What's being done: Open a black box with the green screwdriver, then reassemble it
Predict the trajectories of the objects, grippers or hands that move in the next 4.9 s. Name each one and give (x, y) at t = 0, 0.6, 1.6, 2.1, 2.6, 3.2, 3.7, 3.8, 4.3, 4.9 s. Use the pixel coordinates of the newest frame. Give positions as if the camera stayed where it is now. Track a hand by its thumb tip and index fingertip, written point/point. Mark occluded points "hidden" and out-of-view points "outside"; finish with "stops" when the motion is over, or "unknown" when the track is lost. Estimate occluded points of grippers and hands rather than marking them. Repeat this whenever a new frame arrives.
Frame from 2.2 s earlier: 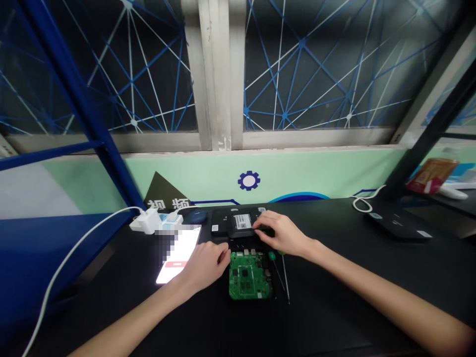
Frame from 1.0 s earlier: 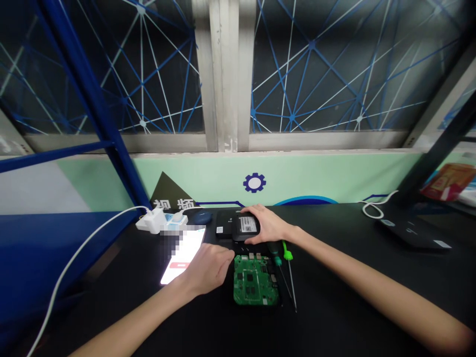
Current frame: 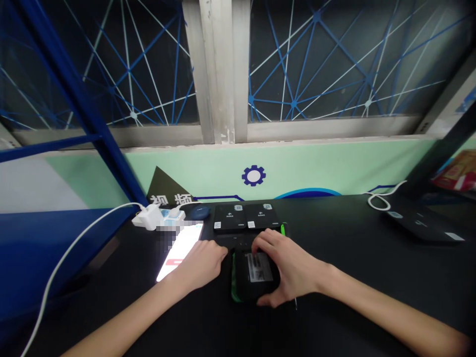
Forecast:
right hand: (264, 305)/(258, 259) (251, 313)/(252, 266) (252, 315)/(251, 265) (254, 316)/(252, 266) (255, 315)/(251, 266) (257, 315)/(251, 264) (257, 318)/(248, 263) (257, 317)/(247, 263) (255, 314)/(242, 254) (253, 316)/(240, 254)

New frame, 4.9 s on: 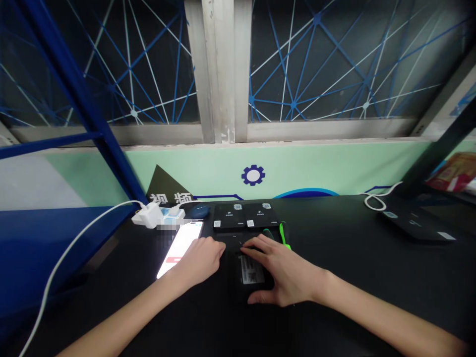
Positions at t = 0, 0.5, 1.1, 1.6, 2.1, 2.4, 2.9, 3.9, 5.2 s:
bright green and black screwdriver: (285, 241) (285, 241) (285, 241) (285, 241) (285, 241) (285, 241) (285, 241) (294, 244) (317, 199)
small dark green screwdriver: (269, 234) (269, 234) (269, 234) (269, 234) (269, 234) (269, 234) (269, 234) (273, 254) (272, 255)
right hand: (252, 311)/(239, 252) (251, 312)/(239, 252) (257, 303)/(242, 250) (263, 296)/(248, 254) (264, 258)/(255, 242) (279, 226)/(276, 231) (285, 228)/(297, 239) (278, 260)/(300, 251) (305, 200)/(306, 202)

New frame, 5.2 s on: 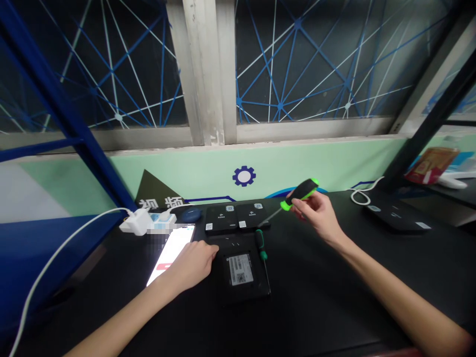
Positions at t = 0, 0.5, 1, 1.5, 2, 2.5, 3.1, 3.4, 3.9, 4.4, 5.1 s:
bright green and black screwdriver: (292, 200) (277, 222) (270, 228) (268, 228) (262, 232) (272, 221) (271, 229) (271, 227) (271, 229) (271, 229) (274, 226)
left hand: (208, 253)/(207, 267) (207, 254)/(207, 267) (208, 253)/(206, 267) (209, 253)/(208, 267) (207, 253)/(208, 267) (207, 254)/(207, 268) (207, 254)/(207, 267) (205, 253)/(206, 265) (206, 251)/(206, 262) (207, 251)/(207, 264) (214, 250)/(217, 258)
right hand: (292, 199)/(294, 201) (273, 217)/(278, 221) (266, 226)/(269, 228) (264, 226)/(267, 227) (259, 232)/(260, 230) (271, 215)/(272, 219) (269, 217)/(272, 226) (269, 215)/(271, 224) (269, 222)/(273, 229) (268, 222)/(272, 228) (271, 216)/(276, 225)

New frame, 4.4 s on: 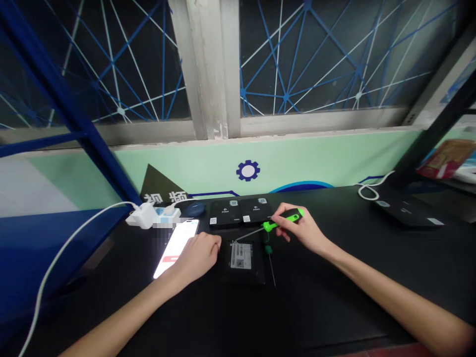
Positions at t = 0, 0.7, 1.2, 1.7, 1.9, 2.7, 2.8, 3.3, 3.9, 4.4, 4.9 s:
left hand: (211, 245)/(211, 257) (219, 244)/(222, 251) (231, 258)/(239, 251) (230, 256)/(240, 253) (230, 256)/(241, 253) (230, 257)/(242, 255) (230, 257)/(241, 254) (226, 244)/(220, 257) (225, 244)/(228, 249) (226, 243)/(230, 245) (225, 243)/(231, 240)

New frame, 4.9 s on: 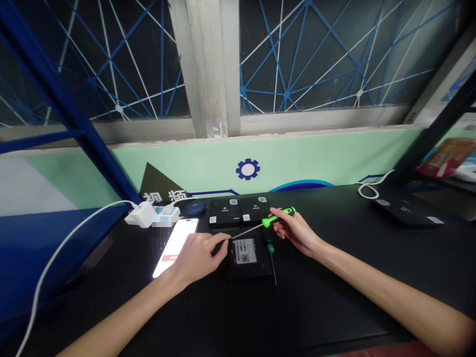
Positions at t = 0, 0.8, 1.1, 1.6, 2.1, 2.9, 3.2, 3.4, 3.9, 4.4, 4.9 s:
bright green and black screwdriver: (273, 219) (280, 215) (281, 217) (295, 209) (295, 209) (280, 220) (276, 226) (280, 223) (287, 217) stops
left hand: (225, 242)/(230, 239) (227, 246)/(232, 239) (228, 248)/(232, 240) (227, 247)/(232, 239) (227, 247)/(232, 239) (226, 241)/(228, 234) (227, 241)/(228, 233) (229, 243)/(228, 234) (230, 246)/(226, 235) (226, 241)/(222, 231) (226, 239)/(221, 230)
right hand: (272, 210)/(270, 218) (278, 205)/(279, 215) (278, 208)/(280, 216) (289, 196)/(293, 207) (290, 195)/(294, 207) (276, 208)/(280, 219) (272, 213)/(276, 223) (276, 210)/(280, 220) (282, 203)/(286, 214) stops

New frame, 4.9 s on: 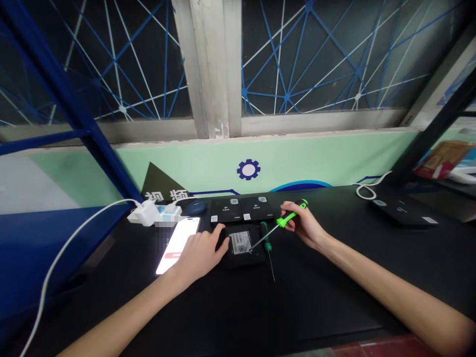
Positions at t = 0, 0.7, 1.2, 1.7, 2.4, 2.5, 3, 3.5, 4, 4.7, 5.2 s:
black box cover with white label: (241, 247) (241, 246) (240, 258) (241, 252) (245, 256) stops
bright green and black screwdriver: (287, 217) (288, 216) (281, 217) (286, 216) (265, 202) (262, 202) (262, 204) (254, 206) (258, 206) (260, 203) (259, 202)
left hand: (227, 237)/(223, 228) (234, 243)/(218, 236) (230, 245)/(232, 233) (234, 243)/(237, 231) (235, 245)/(237, 233) stops
right hand: (282, 205)/(286, 215) (283, 204)/(287, 214) (277, 207)/(280, 217) (280, 208)/(288, 216) (258, 199)/(270, 200) (253, 199)/(264, 199) (249, 214)/(254, 215) (253, 229)/(249, 227) (252, 227)/(252, 226) (250, 227)/(255, 230) (254, 226)/(252, 227)

